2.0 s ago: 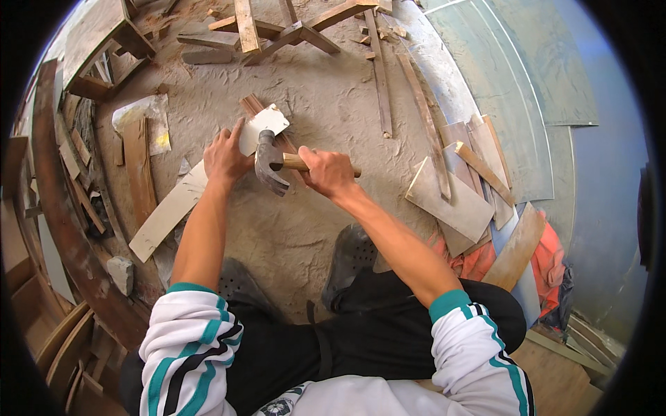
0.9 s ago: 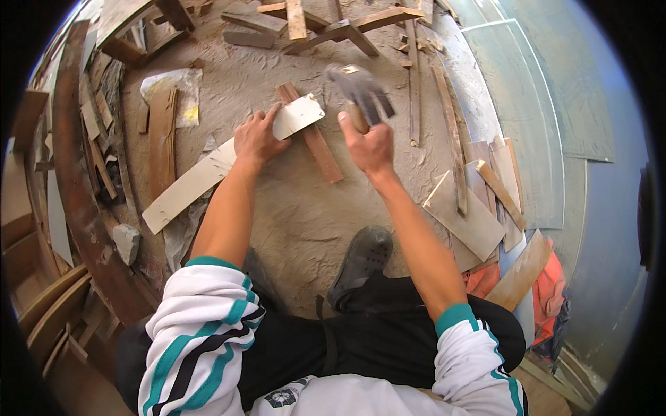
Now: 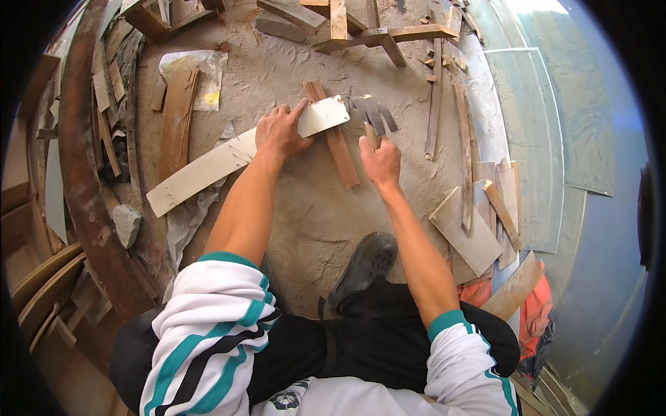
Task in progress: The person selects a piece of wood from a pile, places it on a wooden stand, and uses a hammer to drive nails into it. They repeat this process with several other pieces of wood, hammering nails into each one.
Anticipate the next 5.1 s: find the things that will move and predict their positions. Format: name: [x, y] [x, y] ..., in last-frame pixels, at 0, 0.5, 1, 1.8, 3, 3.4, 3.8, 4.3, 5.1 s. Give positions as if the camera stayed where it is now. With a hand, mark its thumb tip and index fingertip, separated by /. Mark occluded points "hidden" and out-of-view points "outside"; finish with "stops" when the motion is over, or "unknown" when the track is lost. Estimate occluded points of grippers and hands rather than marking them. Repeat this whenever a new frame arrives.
claw hammer with wooden handle: [373, 123] [378, 133] [380, 118] [387, 96] [383, 100] [360, 108] [368, 110] [366, 106] [372, 122]
right hand: [366, 140]/[370, 144] [364, 143]/[369, 144] [365, 133]/[375, 147] [368, 112]/[374, 109] [371, 118]/[372, 132] [354, 128]/[363, 135] [363, 120]/[365, 126] [362, 130]/[369, 138] [366, 141]/[375, 150]

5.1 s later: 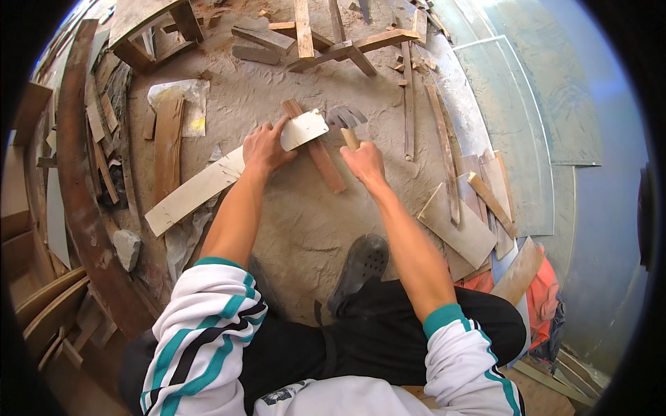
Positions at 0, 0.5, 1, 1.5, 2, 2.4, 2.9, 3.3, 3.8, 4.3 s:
claw hammer with wooden handle: [349, 130] [362, 123] [347, 130] [373, 146] [366, 156] [386, 158] [389, 156] [384, 153] [323, 157] [336, 140]
long white plank: [231, 167] [230, 168] [231, 162] [236, 159] [226, 142] [232, 142] [227, 139] [231, 145] [235, 150] [233, 151]
left hand: [293, 154]/[286, 117] [293, 155]/[289, 119] [292, 149]/[289, 112] [299, 145]/[290, 108] [294, 111]/[285, 106] [299, 115]/[289, 107] [287, 142]/[275, 105] [285, 151]/[281, 111] [288, 158]/[288, 116] [289, 157]/[289, 117]
right hand: [344, 149]/[355, 157] [346, 141]/[352, 143] [346, 150]/[353, 157] [361, 162]/[368, 171] [357, 170]/[369, 176] [378, 176]/[388, 177] [393, 179]/[406, 181] [411, 161]/[414, 151] [355, 164]/[362, 153] [355, 138]/[377, 136]

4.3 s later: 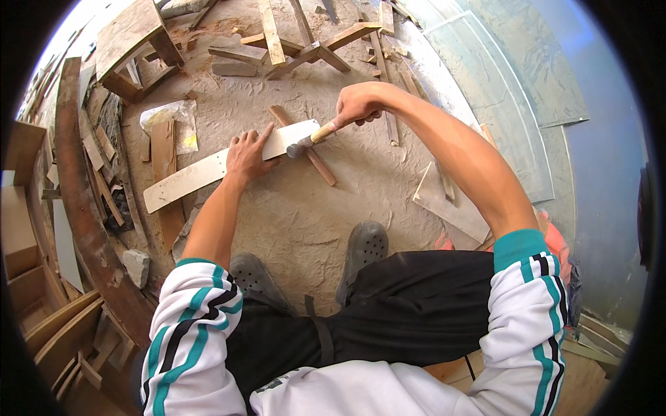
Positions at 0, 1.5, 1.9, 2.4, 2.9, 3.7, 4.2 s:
claw hammer with wooden handle: [315, 136] [299, 139] [301, 123] [297, 120] [296, 124] [304, 121] [307, 124]
thick light wooden batten: [486, 176] [486, 176] [486, 176] [483, 176] [484, 177] [395, 135] [409, 156]
left hand: [278, 162]/[271, 124] [303, 157]/[294, 124] [314, 117]/[308, 125] [308, 116]/[301, 127] [310, 119]/[302, 130] [318, 127]/[306, 135] [317, 129]/[306, 136]
right hand: [333, 131]/[354, 126] [299, 108]/[304, 103] [324, 81]/[326, 97] [471, 146]/[465, 160] [469, 153]/[466, 166] [379, 158]/[369, 152] [394, 161]/[380, 153]

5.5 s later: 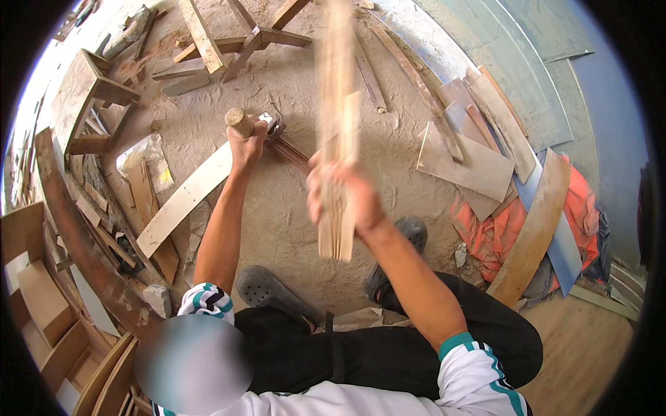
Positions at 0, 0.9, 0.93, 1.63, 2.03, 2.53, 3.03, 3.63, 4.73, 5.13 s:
claw hammer with wooden handle: [250, 126] [216, 133] [215, 133] [149, 149] [148, 147] [151, 171] [182, 75] [131, 55] [169, 132] [195, 140]
thick light wooden batten: [338, 125] [367, 115] [369, 118] [365, 108] stops
left hand: [261, 123]/[259, 133] [218, 120]/[218, 135] [215, 121]/[215, 136] [146, 132]/[155, 141] [145, 131]/[154, 142] [152, 150]/[159, 164] [183, 61]/[188, 75] [139, 27]/[132, 46] [157, 105]/[162, 124] [187, 116]/[196, 137]
right hand: [326, 166]/[312, 159] [341, 150]/[345, 149] [345, 153]/[352, 152] [270, 120]/[273, 115] [222, 133]/[230, 127] [222, 123]/[226, 119] outside outside [342, 26]/[350, 32] [300, 111]/[303, 85]

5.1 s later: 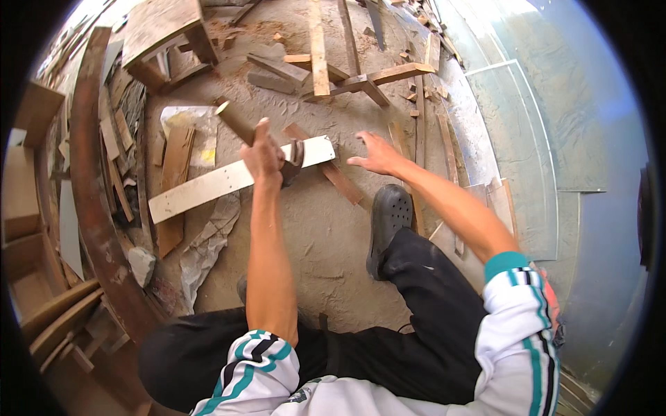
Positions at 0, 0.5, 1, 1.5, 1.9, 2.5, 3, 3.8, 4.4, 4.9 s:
claw hammer with wooden handle: [262, 146] [247, 161] [264, 176] [282, 160] [281, 161] [307, 131] [326, 124] [322, 129] stops
long white plank: [237, 176] [227, 180] [228, 178] [250, 192] [256, 200] stops
thick light wooden batten: [408, 175] [408, 175] [408, 175] [408, 175] [408, 175] [408, 175] [408, 175] [404, 186] [412, 195] [389, 180]
left hand: [266, 119]/[264, 143] [250, 135]/[250, 159] [269, 146]/[269, 171] [293, 139]/[291, 161] [292, 139]/[290, 161] [323, 121]/[314, 140] [343, 120]/[330, 133] [339, 121]/[327, 138] [342, 129]/[329, 141] [343, 130]/[330, 139]
right hand: [352, 162]/[362, 139] [311, 158]/[326, 116] [297, 170]/[277, 144] [325, 172]/[301, 150] [326, 178]/[300, 157] [374, 181]/[372, 162] [398, 192]/[407, 174] [397, 194]/[412, 175] [405, 192]/[412, 188] [380, 187]/[391, 176]

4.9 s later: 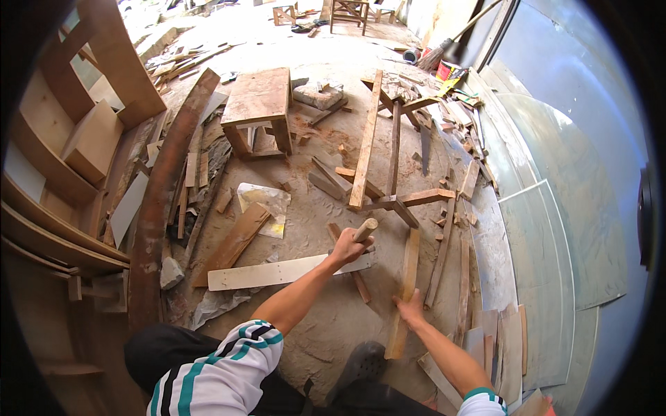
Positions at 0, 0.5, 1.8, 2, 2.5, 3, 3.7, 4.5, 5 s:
claw hammer with wooden handle: [358, 238] [364, 238] [357, 246] [358, 243] [354, 238] [350, 240] [339, 238] [355, 238] [349, 237]
thick light wooden batten: [405, 294] [405, 293] [419, 248] [394, 244] [379, 261] [431, 269] [403, 268] [400, 246] [394, 232]
left hand: [373, 240]/[361, 245] [377, 241]/[367, 244] [366, 249]/[364, 246] [366, 246]/[360, 246] [363, 242]/[355, 245] [357, 242]/[348, 247] [354, 241]/[350, 246] [366, 238]/[359, 243] [362, 237]/[354, 243]
right hand: [395, 298]/[409, 292] [393, 300]/[409, 291] [414, 265]/[426, 263] [388, 272]/[398, 270] [376, 292]/[378, 277] [393, 286]/[391, 280] [365, 296]/[367, 288] [394, 280]/[393, 275] [384, 277]/[376, 276]

